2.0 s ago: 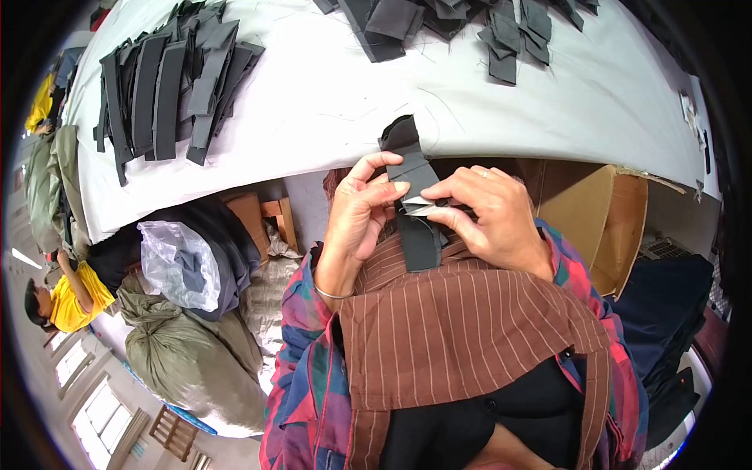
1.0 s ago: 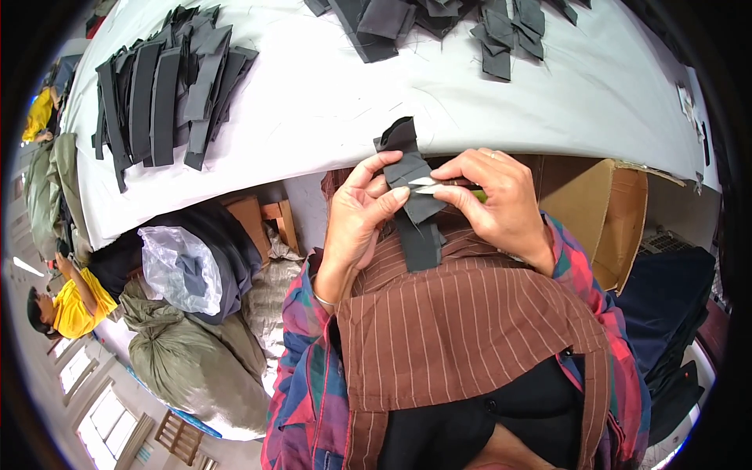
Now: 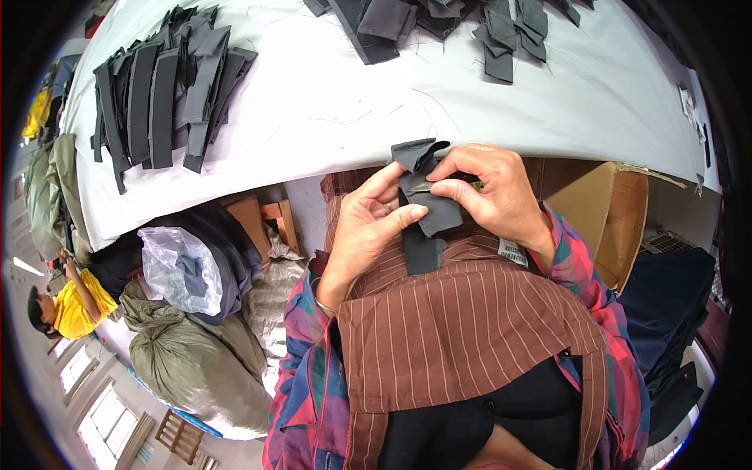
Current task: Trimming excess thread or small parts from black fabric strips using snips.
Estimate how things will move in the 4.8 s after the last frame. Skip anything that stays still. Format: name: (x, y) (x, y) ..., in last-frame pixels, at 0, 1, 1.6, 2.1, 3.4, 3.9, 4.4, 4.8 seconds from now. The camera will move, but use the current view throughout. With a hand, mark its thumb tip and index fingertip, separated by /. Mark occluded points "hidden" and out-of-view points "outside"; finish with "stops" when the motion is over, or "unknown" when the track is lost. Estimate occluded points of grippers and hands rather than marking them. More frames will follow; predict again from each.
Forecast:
black fabric strip: (420, 202) (422, 206) (411, 201) (403, 202) stops
black thread snips with green cord: (444, 187) (442, 187) (458, 177) (461, 193) hidden hidden (452, 190) (447, 196)
right hand: (441, 190)/(444, 179) (440, 194)/(442, 177) (449, 189)/(440, 167) (455, 199)/(447, 184) unknown

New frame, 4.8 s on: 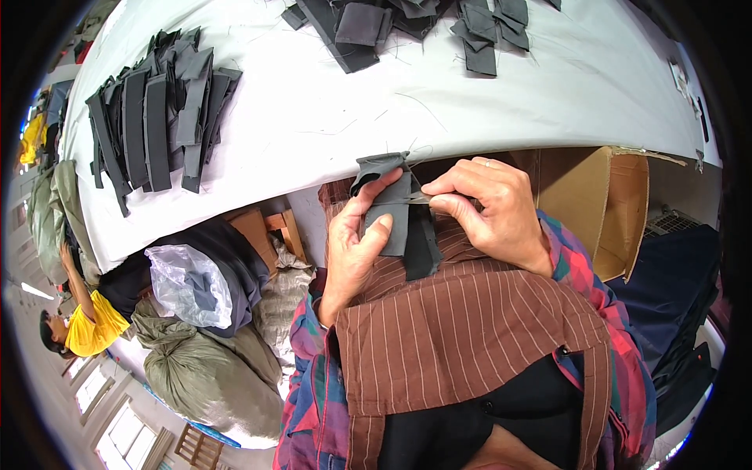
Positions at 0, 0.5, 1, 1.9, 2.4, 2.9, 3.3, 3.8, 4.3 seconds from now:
black fabric strip: (397, 211) (397, 211) (394, 199) (388, 215) (385, 222) (387, 222) (405, 210) (395, 190) (397, 190)
black thread snips with green cord: (437, 197) (436, 196) (436, 159) (399, 188) (384, 197) (387, 203) (416, 170) (412, 147) (411, 150)
left hand: (390, 219)/(392, 171) (389, 221)/(394, 173) (350, 198)/(374, 155) (378, 215)/(374, 170) (371, 218)/(375, 177) (378, 221)/(370, 175) (383, 213)/(379, 169) (364, 206)/(381, 175) (365, 206)/(378, 194)
right hand: (442, 202)/(438, 191) (443, 199)/(438, 189) (422, 190)/(419, 139) (408, 195)/(387, 184) (408, 200)/(379, 185) (409, 207)/(390, 196) (415, 188)/(406, 178) (408, 175)/(400, 158) (411, 178)/(396, 164)

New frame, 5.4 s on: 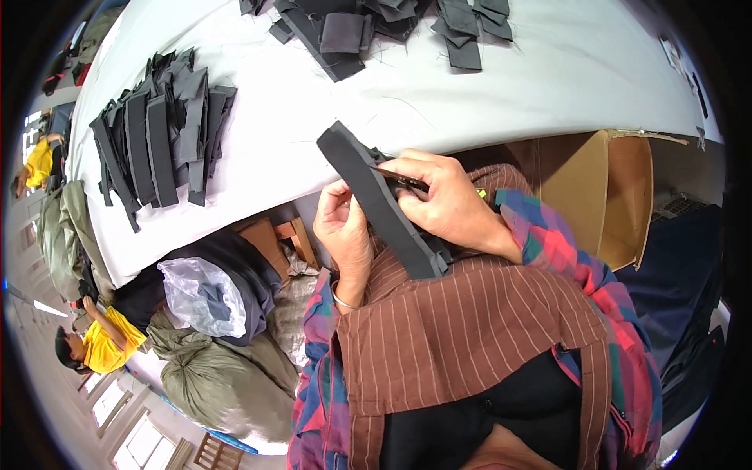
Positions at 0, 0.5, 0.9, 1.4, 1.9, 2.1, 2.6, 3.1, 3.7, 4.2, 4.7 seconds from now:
black fabric strip: (378, 200) (398, 192) (414, 175) (396, 176) (395, 182) (400, 186) (398, 201) (394, 183) (398, 200) (401, 191) (409, 201)
black thread snips with green cord: (402, 180) (437, 161) (449, 138) (436, 161) (434, 158) (435, 160) (451, 140) (437, 94) (431, 147) (430, 192) (438, 165)
left hand: (361, 189)/(353, 178) (371, 186)/(368, 181) (372, 201)/(379, 206) (363, 172)/(356, 144) (373, 183)/(343, 152) (393, 197)/(362, 144) (401, 195)/(390, 157) (378, 223)/(395, 227) (386, 190)/(398, 181) (387, 173)/(395, 180) (397, 185)/(402, 188)
right hand: (404, 194)/(378, 174) (407, 181)/(392, 166) (418, 160)/(400, 140) (426, 169)/(403, 160) (417, 173)/(407, 165) (409, 179)/(403, 168) (419, 157)/(407, 136) (397, 118)/(409, 126) (400, 165)/(401, 156) (424, 193)/(407, 180) (444, 165)/(427, 150)

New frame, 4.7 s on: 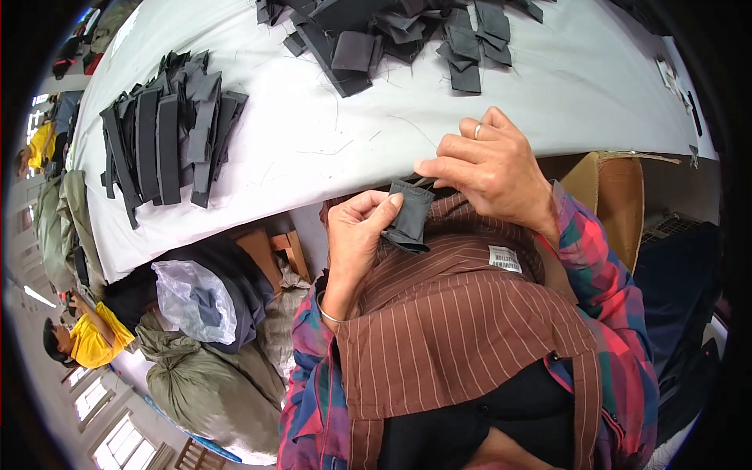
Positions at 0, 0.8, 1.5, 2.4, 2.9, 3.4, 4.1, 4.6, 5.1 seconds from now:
black fabric strip: (408, 215) (407, 221) (395, 221) (364, 167) (358, 165) (360, 164) (366, 163) (368, 164) (353, 156)
black thread snips with green cord: (437, 181) (428, 186) (437, 197) (436, 187) (419, 185) (414, 186) (399, 194) (413, 151) (407, 205)
left hand: (397, 199)/(402, 202) (397, 202)/(401, 207) (386, 200)/(390, 209) (373, 201)/(351, 191) (372, 196)/(346, 191) (377, 194)/(349, 188) (384, 198)/(363, 185) (376, 195)/(350, 175) (363, 182)/(339, 159)
right hand: (443, 181)/(428, 166) (438, 187)/(427, 179) (450, 196)/(439, 187) (439, 194)/(428, 174) (418, 192)/(413, 175) (414, 190)/(417, 179) (403, 195)/(402, 186) (413, 158)/(399, 146) (393, 212)/(391, 205)

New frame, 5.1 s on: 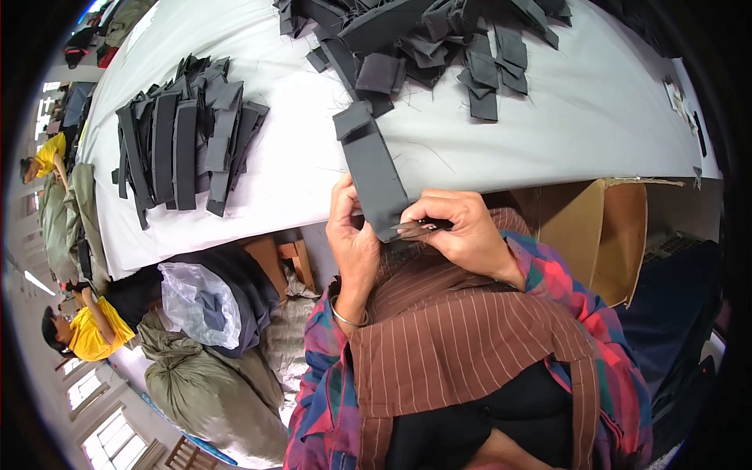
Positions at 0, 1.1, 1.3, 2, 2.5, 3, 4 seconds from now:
black fabric strip: (374, 176) (396, 180) (397, 179) (396, 171) (407, 175) (415, 167) (384, 175)
black thread snips with green cord: (423, 227) (422, 193) (415, 197) (445, 192) (450, 147) (499, 94) (434, 229)
left hand: (380, 201)/(358, 178) (403, 216)/(400, 191) (405, 218)/(404, 193) (411, 214)/(400, 185) (407, 221)/(401, 190) (405, 228)/(402, 197) (403, 201)/(383, 176)
right hand: (409, 233)/(408, 227) (414, 200)/(417, 183) (410, 201)/(412, 187) (417, 208)/(419, 178) (430, 153)/(430, 128) (465, 92)/(486, 102) (431, 219)/(432, 210)

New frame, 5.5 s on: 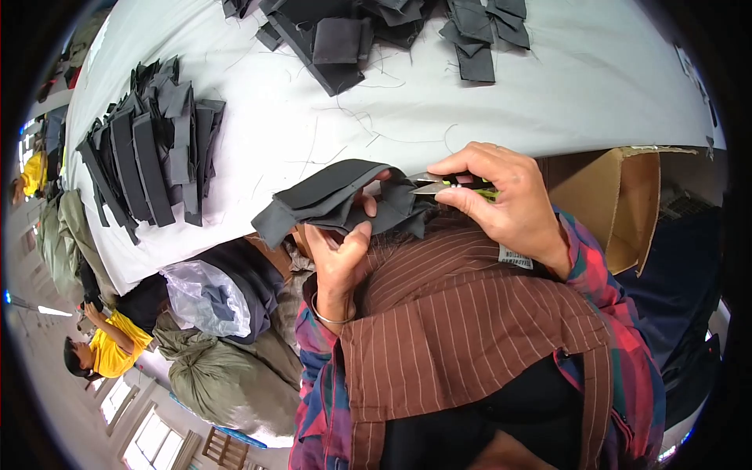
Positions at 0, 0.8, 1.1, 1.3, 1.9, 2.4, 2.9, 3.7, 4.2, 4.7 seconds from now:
black fabric strip: (341, 196) (339, 213) (340, 159) (335, 159) (371, 135) (376, 133) (369, 133) (376, 135) stops
black thread snips with green cord: (447, 183) (431, 190) (440, 159) (428, 173) (500, 110) (465, 141) (412, 140) (454, 143) stops
left hand: (369, 229)/(356, 170) (354, 253)/(334, 195) (317, 190)/(294, 159) (325, 173)/(328, 144) (389, 137)/(376, 110) (392, 141)/(371, 110) (390, 148)/(367, 118) (396, 141)/(377, 113) (399, 145)/(375, 116) (403, 146)/(378, 117)
right hand: (449, 194)/(443, 172) (416, 222)/(403, 199) (408, 190)/(412, 177) (398, 196)/(395, 184) (480, 121)/(479, 98) (460, 148)/(455, 131) (422, 135)/(413, 127) (456, 151)/(460, 139) (457, 150)/(457, 138) (454, 150)/(453, 138)

